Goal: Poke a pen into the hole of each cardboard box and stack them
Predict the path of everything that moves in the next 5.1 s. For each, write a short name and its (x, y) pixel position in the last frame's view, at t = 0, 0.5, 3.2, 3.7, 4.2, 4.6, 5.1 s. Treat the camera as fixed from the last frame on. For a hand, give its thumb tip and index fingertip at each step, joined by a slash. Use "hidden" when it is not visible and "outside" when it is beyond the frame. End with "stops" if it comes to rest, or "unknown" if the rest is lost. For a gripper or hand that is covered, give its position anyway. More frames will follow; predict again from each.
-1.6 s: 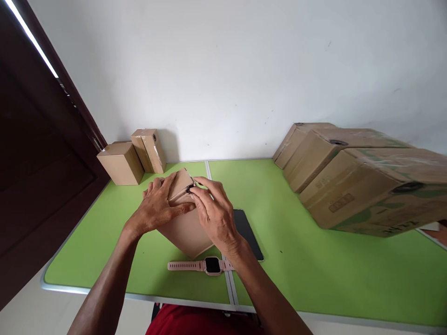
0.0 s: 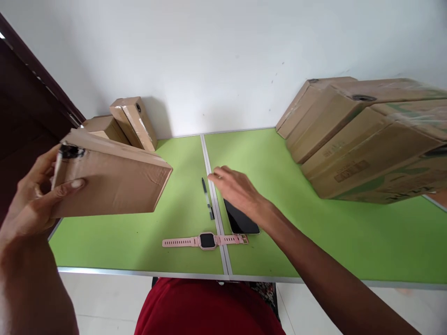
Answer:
small oblong cardboard box with corner hole: (112, 175) (142, 189) (138, 181) (159, 176) (165, 179) (165, 180) (153, 181)
gray and black pen: (207, 198) (208, 175) (200, 198) (199, 206) stops
black smartphone: (241, 216) (241, 216) (241, 216) (234, 206) (239, 209) (258, 204) (172, 220)
left hand: (94, 176)/(72, 148) (124, 182)/(118, 157) (115, 173)/(96, 153) (140, 171)/(123, 152) (140, 176)/(125, 155) (138, 176)/(127, 156) (154, 177)/(147, 152)
right hand: (222, 182)/(209, 183) (215, 164)/(212, 173) (190, 193)/(191, 185) (225, 210)/(246, 201) (231, 208)/(245, 198) (251, 210)/(245, 196) (162, 234)/(144, 219)

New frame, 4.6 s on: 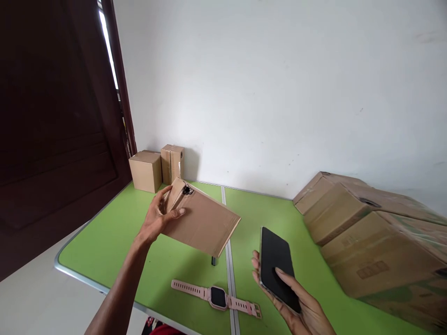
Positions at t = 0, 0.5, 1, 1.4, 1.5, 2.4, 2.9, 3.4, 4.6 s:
small oblong cardboard box with corner hole: (200, 217) (192, 215) (191, 216) (203, 215) (198, 209) (232, 220) (247, 209) (307, 210) (305, 193)
black smartphone: (278, 268) (229, 246) (226, 230) (292, 270) (298, 273) (257, 275) stops
left hand: (185, 207)/(172, 187) (199, 213)/(189, 190) (199, 216)/(191, 190) (188, 205)/(175, 185) (183, 200)/(170, 182) (216, 210)/(197, 184) (244, 196)/(220, 174) (315, 212)/(277, 187) (275, 217)/(264, 211)
right hand: (270, 273)/(263, 258) (223, 253)/(204, 241) (263, 214)/(206, 220) (348, 266)/(254, 254) (315, 267)/(270, 265) (267, 266)/(267, 275) (228, 239)/(254, 205) (295, 232)/(319, 220) (271, 217)/(270, 216)

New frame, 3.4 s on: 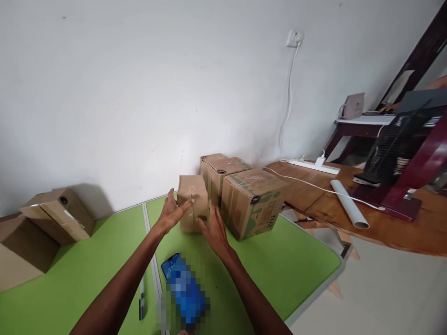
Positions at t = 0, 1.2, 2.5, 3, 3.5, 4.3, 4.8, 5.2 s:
small oblong cardboard box with corner hole: (193, 202) (194, 184) stops
squarish cardboard box with corner hole: (24, 251) (24, 251) (56, 286) (50, 332) outside (122, 290) (130, 283) (141, 270)
left hand: (195, 203)/(174, 191) (179, 220)/(176, 216) (43, 331)/(20, 300) outside outside outside/(104, 292) outside/(48, 283) outside
right hand: (199, 221)/(207, 201) (181, 218)/(185, 215) (53, 306)/(74, 276) outside/(89, 309) outside/(106, 272) (166, 279)/(133, 308) unknown

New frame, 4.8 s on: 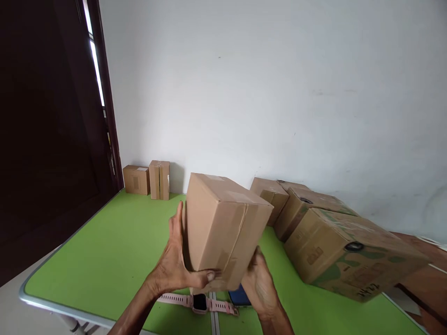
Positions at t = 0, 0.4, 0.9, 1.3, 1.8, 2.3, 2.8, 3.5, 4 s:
squarish cardboard box with corner hole: (223, 231) (231, 228) (250, 235) (236, 220) (219, 209) (207, 215) (179, 238) (186, 248) (188, 251)
left hand: (215, 274)/(179, 203) (217, 275)/(182, 210) (221, 283)/(175, 211) (218, 265)/(199, 193) (203, 241)/(188, 190) (198, 234)/(183, 207) (173, 249)/(167, 233) (173, 227)/(173, 215) (175, 228)/(181, 217)

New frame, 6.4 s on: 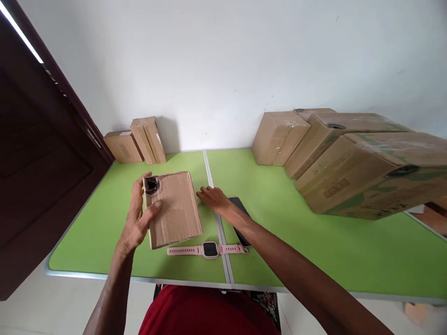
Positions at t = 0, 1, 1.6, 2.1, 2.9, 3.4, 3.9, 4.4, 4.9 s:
gray and black pen: hidden (200, 193) (202, 192) (208, 185) (211, 200) (208, 205) stops

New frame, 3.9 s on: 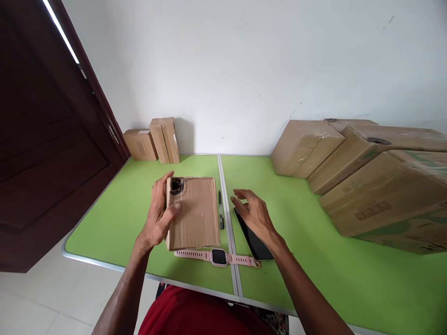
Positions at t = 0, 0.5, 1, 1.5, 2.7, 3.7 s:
squarish cardboard box with corner hole: (192, 213) (188, 214) (188, 214) (188, 213) (162, 215) (193, 214)
black smartphone: (254, 237) (251, 231) (261, 238) (283, 266) (164, 223) hidden
left hand: (179, 201)/(174, 174) (173, 202)/(169, 175) (172, 203)/(168, 176) (172, 203)/(168, 176) (164, 204)/(169, 177) (177, 204)/(173, 176)
right hand: (233, 196)/(228, 191) (236, 219)/(249, 211) (249, 232)/(268, 226) (272, 255)/(270, 249) (219, 183)/(162, 221) unknown

